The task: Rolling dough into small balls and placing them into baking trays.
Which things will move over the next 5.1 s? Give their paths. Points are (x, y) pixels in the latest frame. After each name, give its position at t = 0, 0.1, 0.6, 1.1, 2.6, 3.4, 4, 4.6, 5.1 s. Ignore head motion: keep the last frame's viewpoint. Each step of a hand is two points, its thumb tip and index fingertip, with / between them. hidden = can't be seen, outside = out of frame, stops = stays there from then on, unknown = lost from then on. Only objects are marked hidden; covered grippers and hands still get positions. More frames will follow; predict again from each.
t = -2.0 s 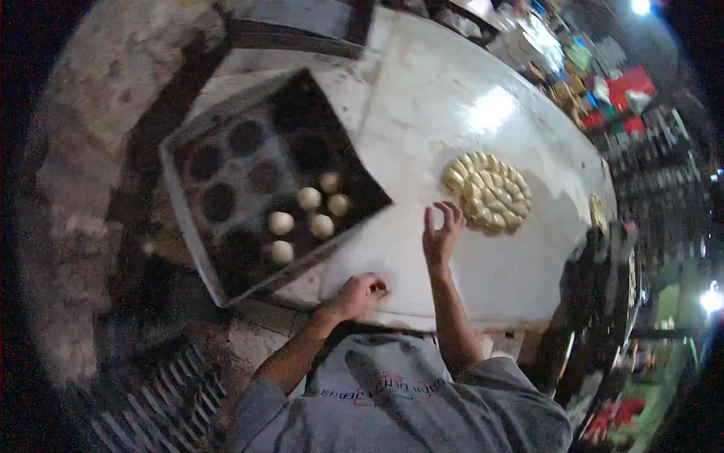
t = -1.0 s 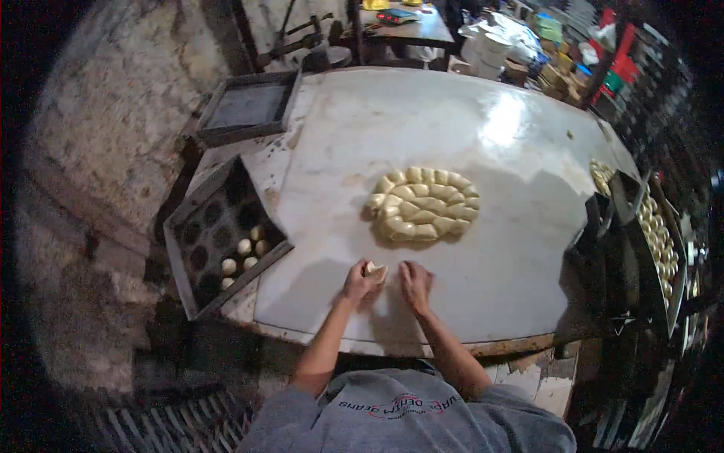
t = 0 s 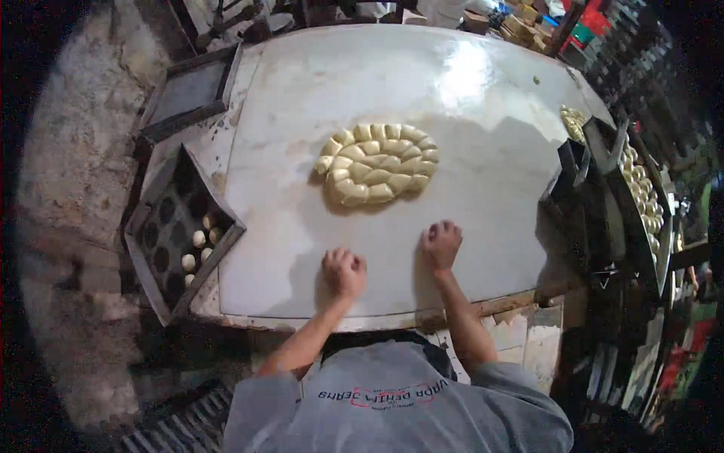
dough ball: (344, 267) (325, 288) (328, 281) (283, 281) (180, 281) stops
dough ball: (437, 236) (443, 262) (452, 255) (487, 244) (184, 244) stops
dough ball: hidden hidden hidden hidden hidden (316, 280) (313, 283) (302, 268) (276, 273)
dough ball: hidden hidden hidden hidden hidden hidden (468, 274) (481, 258) (487, 250)
left hand: (351, 260)/(346, 261) (339, 277)/(334, 277) (329, 274)/(326, 272) (291, 259)/(287, 259) (313, 268)/(313, 257) (313, 266)/(315, 260) (334, 283)/(322, 270) (323, 259)/(306, 253) (285, 259)/(280, 258)
right hand: (432, 235)/(441, 230) (436, 255)/(442, 249) (446, 246)/(448, 244) (479, 232)/(481, 231) (410, 253)/(426, 251) (343, 253)/(345, 247) (465, 267)/(470, 261) (467, 249)/(472, 242) (473, 238)/(477, 235)

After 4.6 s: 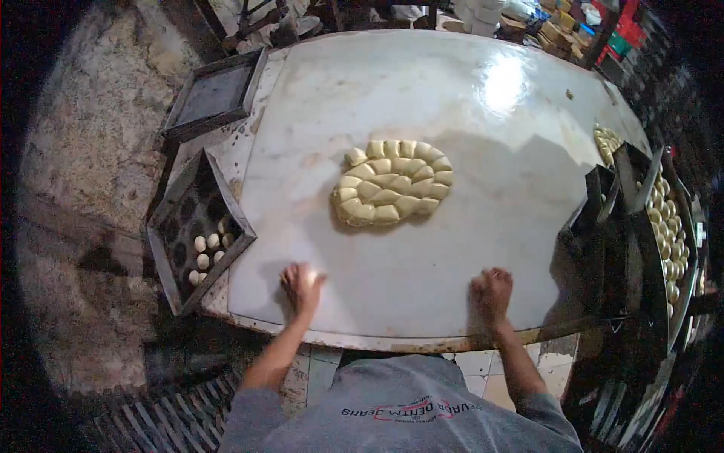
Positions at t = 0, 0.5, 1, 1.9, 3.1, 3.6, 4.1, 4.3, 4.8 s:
dough ball: (307, 279) (282, 281) (277, 314) (189, 263) stops
dough ball: (489, 288) (497, 279) (464, 284) (206, 226) stops
dough ball: hidden hidden hidden hidden (332, 295) (360, 252) (350, 247) (313, 285) (278, 264)
dough ball: hidden hidden hidden hidden (455, 252) (432, 256) (446, 248) (477, 287) (504, 264)
left hand: (328, 273)/(313, 265) (293, 268)/(288, 267) (274, 307)/(281, 298) (320, 316)/(323, 299) (341, 300)/(336, 286) (373, 261)/(368, 257) (359, 247)/(355, 248) (322, 265)/(316, 264) (296, 259)/(292, 257)
right hand: (475, 277)/(481, 271) (483, 266)/(488, 263) (457, 273)/(462, 265) (420, 266)/(436, 261) (447, 245)/(459, 244) (428, 257)/(435, 250) (439, 247)/(443, 244) (467, 276)/(470, 270) (493, 251)/(500, 248)

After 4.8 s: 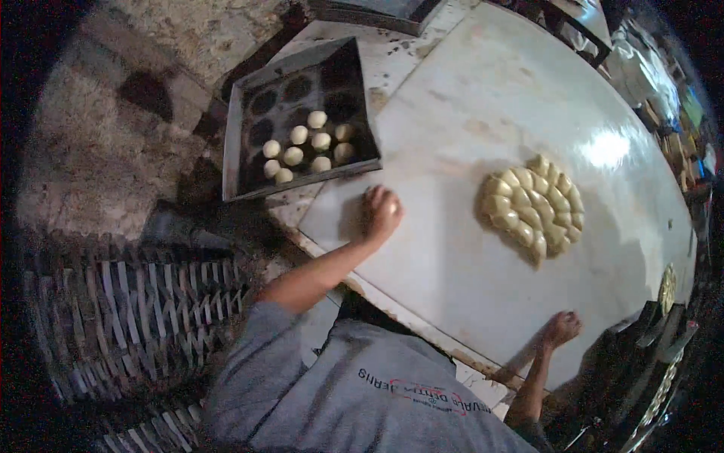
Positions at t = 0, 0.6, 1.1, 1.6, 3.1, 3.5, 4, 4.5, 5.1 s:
dough ball: (387, 207) (258, 164) (251, 169) stops
dough ball: (561, 326) (458, 221) (339, 114) stops
dough ball: hidden hidden hidden hidden (439, 271) (449, 299) (446, 284) (433, 252) (250, 187)
dough ball: hidden hidden hidden hidden (541, 337) (515, 336) (522, 329) (550, 327) (271, 171)
left hand: (407, 212)/(405, 209) (272, 173)/(269, 161) (335, 251)/(345, 245) (421, 209)/(415, 208) (447, 271)/(452, 248) (466, 295)/(461, 289) (449, 282)/(448, 278) (441, 263)/(444, 254) (257, 192)/(264, 184)
right hand: (559, 309)/(564, 309) (471, 232)/(472, 214) (406, 159)/(420, 153) (557, 285)/(556, 288) (544, 333)/(552, 328) (513, 324)/(520, 323) (514, 321)/(523, 316) (551, 315)/(559, 315) (285, 182)/(286, 163)

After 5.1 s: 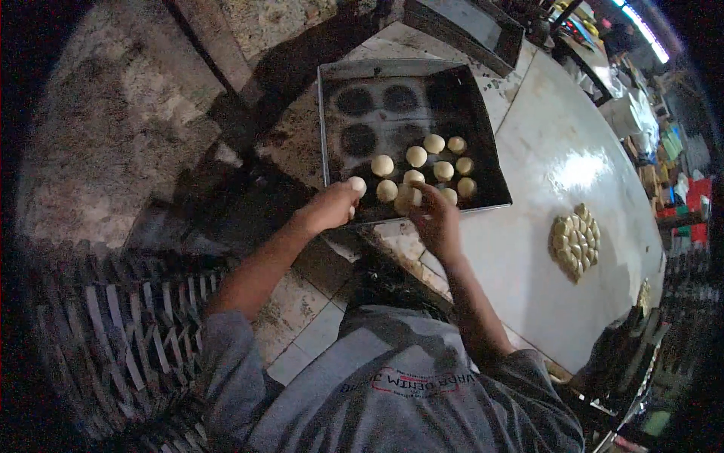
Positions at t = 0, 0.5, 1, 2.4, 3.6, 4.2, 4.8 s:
dough ball: (408, 198) (374, 212) stops
dough ball: hidden hidden hidden (522, 284) (498, 254) (356, 161) (357, 159)
dough ball: hidden hidden hidden (563, 327) (575, 313) (465, 142) (368, 139)
left hand: (352, 213)/(360, 204) (388, 305)/(399, 293) (504, 274)/(501, 268) (524, 283)/(526, 271) (502, 257)/(502, 254) (365, 165)/(352, 143) (491, 287)/(486, 282)
right hand: (416, 211)/(419, 190) (399, 237)/(401, 223) (571, 302)/(569, 304) (566, 322)/(575, 321) (573, 305)/(576, 305) (491, 158)/(479, 128) (558, 297)/(561, 297)

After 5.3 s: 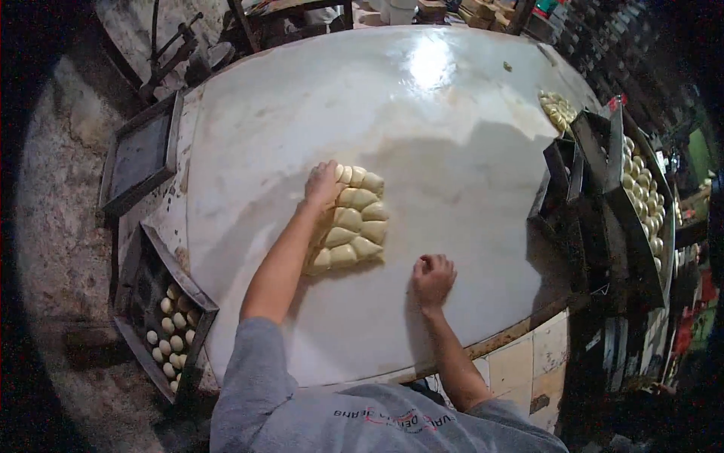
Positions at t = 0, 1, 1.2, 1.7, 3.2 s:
dough ball: hidden (288, 338) (294, 337) (287, 347) (148, 330)
dough ball: hidden (390, 323) (450, 299) (461, 307) (140, 304)
left hand: (340, 185)/(330, 167) (297, 340)/(296, 330) (307, 325)/(295, 316) (294, 335)/(285, 332) (229, 380)/(229, 362)
right hand: (423, 262)/(426, 261) (382, 330)/(383, 317) (444, 294)/(459, 282) (448, 295)/(453, 293) (146, 297)/(138, 284)

